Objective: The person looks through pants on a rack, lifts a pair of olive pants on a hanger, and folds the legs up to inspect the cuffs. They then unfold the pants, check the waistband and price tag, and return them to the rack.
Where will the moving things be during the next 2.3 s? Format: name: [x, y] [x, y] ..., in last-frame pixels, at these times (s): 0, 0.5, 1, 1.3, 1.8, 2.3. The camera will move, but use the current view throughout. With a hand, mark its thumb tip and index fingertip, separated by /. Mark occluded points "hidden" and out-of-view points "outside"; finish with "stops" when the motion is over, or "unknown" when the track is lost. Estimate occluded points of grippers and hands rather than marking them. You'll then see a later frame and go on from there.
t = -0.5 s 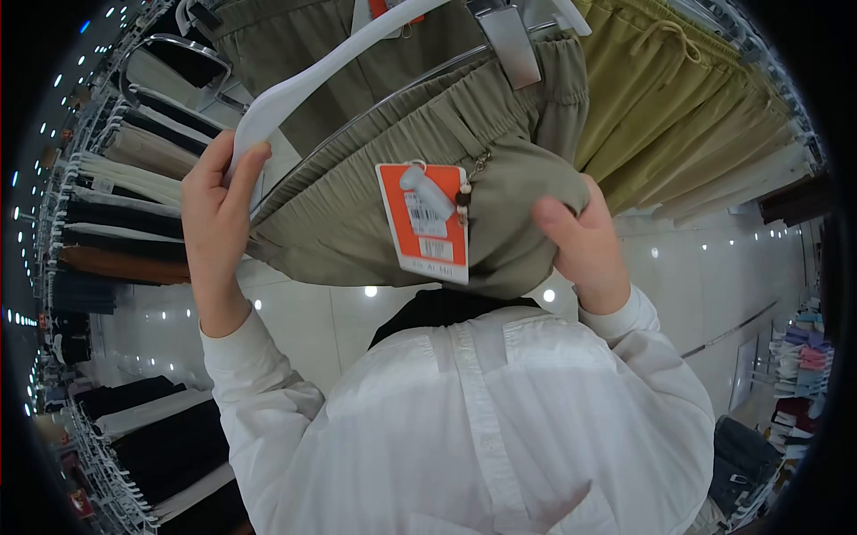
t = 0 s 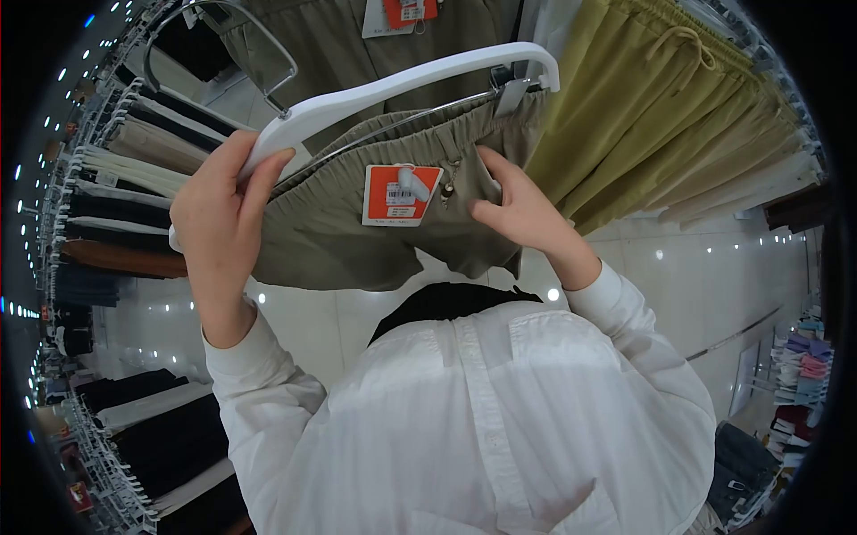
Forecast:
olive pants on a white clip hanger: [399, 190] [387, 176] [405, 158] [407, 155] [391, 164] [377, 171]
left hand: [283, 152]/[264, 145] [263, 129]/[250, 125] [269, 113]/[262, 115] [274, 108]/[265, 112] [261, 121]/[251, 128] [251, 134]/[241, 137]
right hand: [477, 205]/[466, 154] [458, 203]/[447, 184] [482, 203]/[463, 183] [488, 196]/[469, 184] [477, 197]/[460, 186] [465, 194]/[447, 191]

